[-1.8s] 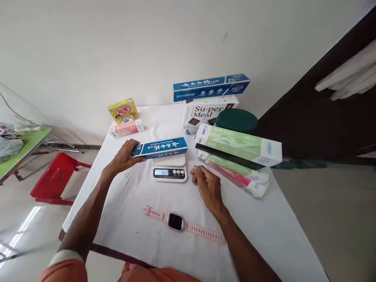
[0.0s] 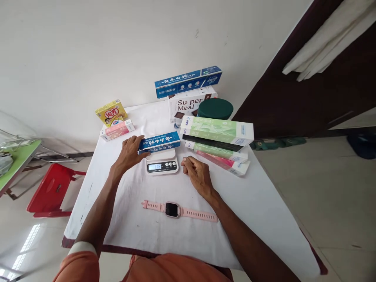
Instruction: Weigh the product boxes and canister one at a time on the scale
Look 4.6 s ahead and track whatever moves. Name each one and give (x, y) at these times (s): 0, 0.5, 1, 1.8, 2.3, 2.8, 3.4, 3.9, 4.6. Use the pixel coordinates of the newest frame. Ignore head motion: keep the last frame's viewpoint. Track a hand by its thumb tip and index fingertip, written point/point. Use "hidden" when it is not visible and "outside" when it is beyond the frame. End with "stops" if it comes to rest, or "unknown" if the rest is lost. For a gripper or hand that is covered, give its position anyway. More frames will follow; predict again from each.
blue toothpaste box: (159, 143) (161, 152) (240, 193) (228, 179) stops
pink and white long box: (117, 131) (117, 131) (117, 131) (119, 132) (118, 134) (153, 141) (157, 143) (157, 143) (160, 142)
left hand: (149, 153)/(145, 139) (150, 163)/(146, 148) (219, 185)/(224, 172) (123, 137)/(115, 127) (113, 140)/(111, 137) (144, 146)/(142, 142) (130, 138)/(133, 133) (120, 144)/(127, 145) (152, 147)/(150, 142)
right hand: (184, 157)/(183, 168) (243, 144)/(227, 157) (343, 194)/(308, 210) (190, 187)/(199, 200) (185, 180)/(196, 193) (187, 177)/(196, 191) stops

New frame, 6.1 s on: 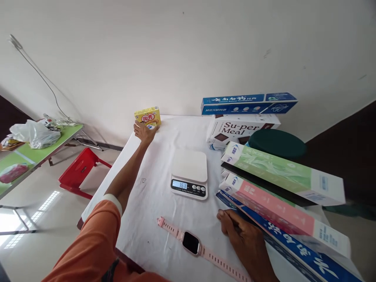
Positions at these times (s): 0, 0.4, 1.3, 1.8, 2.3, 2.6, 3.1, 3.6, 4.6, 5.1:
small yellow and white soap box: (150, 127) (151, 126) (180, 151) (191, 157) (189, 157) (189, 157) (189, 157) (189, 156) (297, 152) (287, 150)
left hand: (158, 127)/(138, 120) (159, 124)/(141, 123) (185, 159)/(176, 141) (199, 170)/(185, 146) (142, 149)/(145, 149) (141, 149)/(145, 149) (181, 159)/(172, 143) (196, 167)/(184, 144) (305, 180)/(289, 131) (155, 123)/(144, 110)
right hand: (220, 212)/(227, 231) (221, 211)/(227, 231) (221, 210)/(227, 231) (221, 211)/(227, 231) (221, 210)/(226, 229) (221, 211)/(226, 230) (221, 214)/(222, 228) (204, 220)/(197, 216) (209, 213)/(207, 222) (207, 211)/(204, 219)

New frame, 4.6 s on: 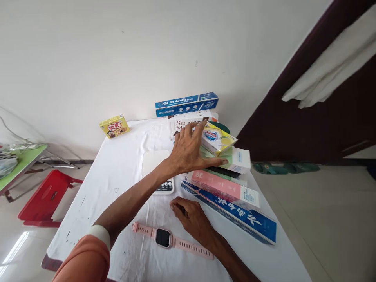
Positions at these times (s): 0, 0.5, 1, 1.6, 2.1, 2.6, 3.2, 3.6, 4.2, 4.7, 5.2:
yellow snack box: (115, 126) (115, 128) (119, 130) (143, 151) (153, 155) (152, 154) (152, 154) (148, 154) (202, 212) (218, 215) (217, 216)
left hand: (223, 159)/(208, 124) (121, 133)/(107, 122) (116, 133)/(110, 132) (136, 159)/(127, 153) (146, 160)/(143, 144) (115, 161)/(122, 163) (125, 161)/(121, 152) (141, 163)/(138, 151) (184, 226)/(178, 201) (196, 221)/(192, 190) (205, 182)/(194, 140)
right hand: (173, 205)/(173, 214) (171, 204)/(172, 212) (171, 202)/(172, 209) (170, 204)/(171, 212) (170, 204)/(171, 211) (169, 203)/(171, 210) (169, 203)/(171, 210) (171, 208)/(172, 213) outside outside outside/(200, 277)

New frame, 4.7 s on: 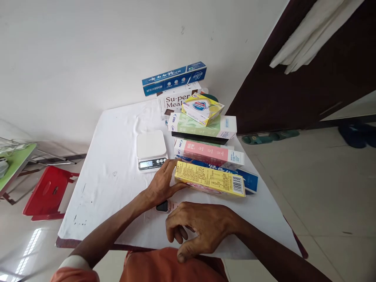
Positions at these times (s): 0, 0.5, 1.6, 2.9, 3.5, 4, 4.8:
small yellow and white soap box: (202, 109) (202, 109) (146, 144) stops
left hand: (190, 186)/(185, 161) (194, 147)/(182, 109) (153, 153)/(142, 132) (118, 149)/(121, 146) (123, 151)/(126, 153) (124, 150)/(125, 148) (153, 154)/(142, 136)
right hand: (179, 276)/(174, 249) (188, 235)/(196, 228) (187, 228)/(190, 224) (150, 205)/(148, 193) (149, 204)/(148, 197) (148, 198)/(148, 191) (150, 197)/(150, 193)

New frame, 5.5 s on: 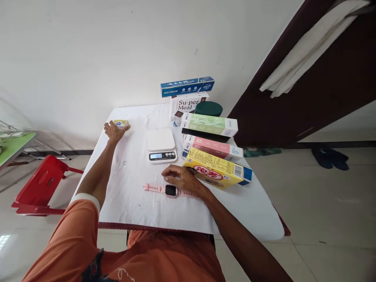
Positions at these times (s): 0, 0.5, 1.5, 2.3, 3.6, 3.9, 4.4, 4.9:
green and white long box: (209, 124) (211, 125) (158, 137) (159, 137) (119, 137) (118, 136) stops
left hand: (129, 127)/(115, 121) (195, 132)/(198, 112) (147, 143)/(144, 134) (127, 130)/(133, 132) (114, 145)/(110, 137) (114, 141)/(111, 134) (173, 149)/(171, 131) (203, 170)/(209, 159)

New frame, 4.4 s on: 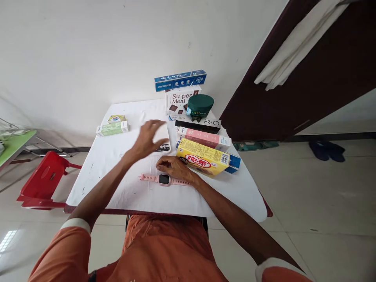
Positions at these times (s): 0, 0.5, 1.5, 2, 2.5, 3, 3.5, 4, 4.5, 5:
yellow snack box: (203, 157) (205, 160) (154, 124) (152, 124) (152, 124) (155, 125) (124, 102) (120, 109) (118, 107) (118, 107)
left hand: (165, 140)/(164, 123) (193, 159)/(199, 148) (152, 124)/(147, 114) (125, 134)/(128, 137) (127, 133)/(128, 134) (151, 126)/(151, 115) (121, 105)/(120, 97) (119, 110)/(118, 104) (148, 109)/(144, 97) (191, 142)/(193, 135)

